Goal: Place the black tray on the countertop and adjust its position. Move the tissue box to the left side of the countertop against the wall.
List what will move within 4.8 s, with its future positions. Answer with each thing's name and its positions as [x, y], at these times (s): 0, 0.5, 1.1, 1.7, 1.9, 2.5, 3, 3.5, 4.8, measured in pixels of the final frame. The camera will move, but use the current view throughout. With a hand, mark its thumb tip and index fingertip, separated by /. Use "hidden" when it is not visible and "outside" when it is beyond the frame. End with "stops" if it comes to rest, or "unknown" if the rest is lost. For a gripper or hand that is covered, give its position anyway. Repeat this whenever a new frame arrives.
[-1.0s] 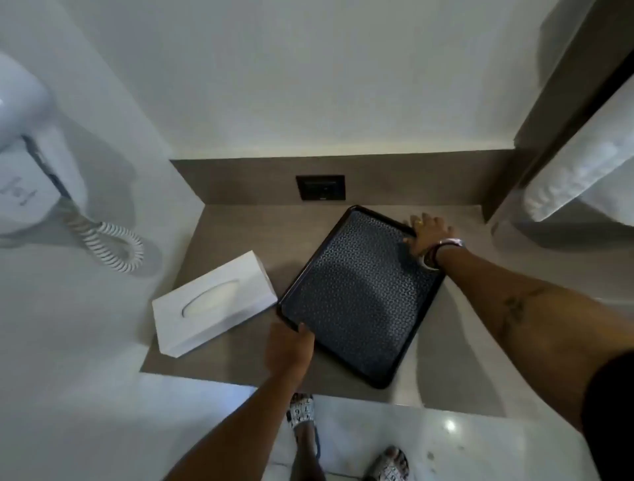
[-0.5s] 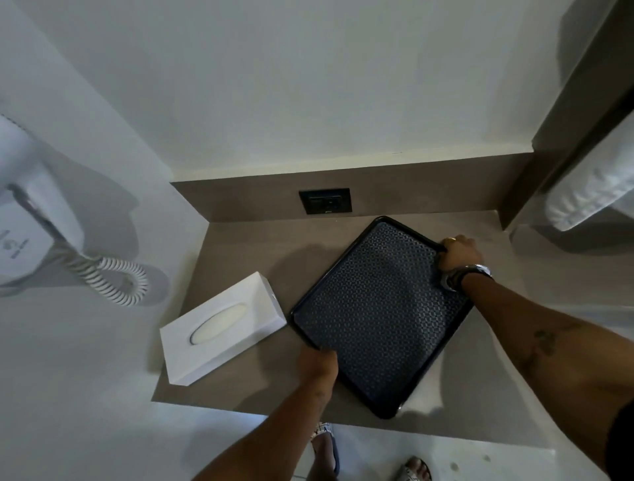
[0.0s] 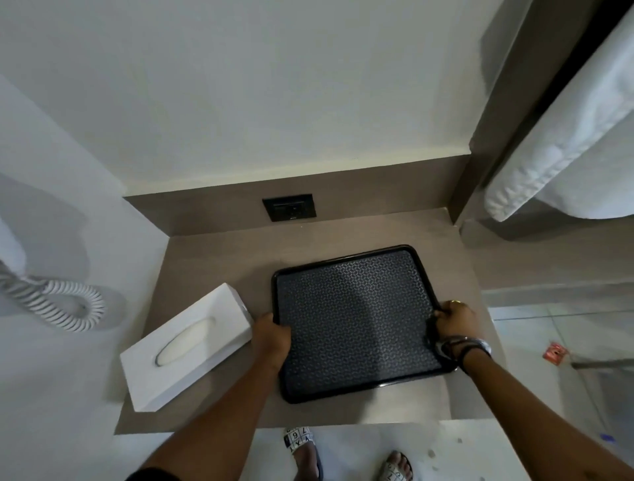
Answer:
black textured tray: [355, 321] [352, 318] [355, 315] [350, 283] [350, 272] [348, 265] stops
white tissue box: [186, 345] [186, 345] [186, 345] [186, 345] [186, 345] [186, 345] [186, 345] [190, 342] [170, 277]
left hand: [282, 327]/[286, 332] [287, 323]/[276, 316] [345, 425]/[324, 377] [339, 377]/[321, 338] [336, 361]/[318, 325] [328, 349]/[311, 308] [251, 321]/[223, 287] [211, 372]/[195, 301] [201, 269]/[164, 256]
right hand: [439, 315]/[436, 316] [436, 321]/[442, 325] [367, 415]/[387, 370] [360, 363]/[377, 326] [356, 346]/[373, 312] [351, 335]/[369, 299] [267, 401]/[272, 349] [249, 395]/[265, 348] [253, 391]/[265, 346]

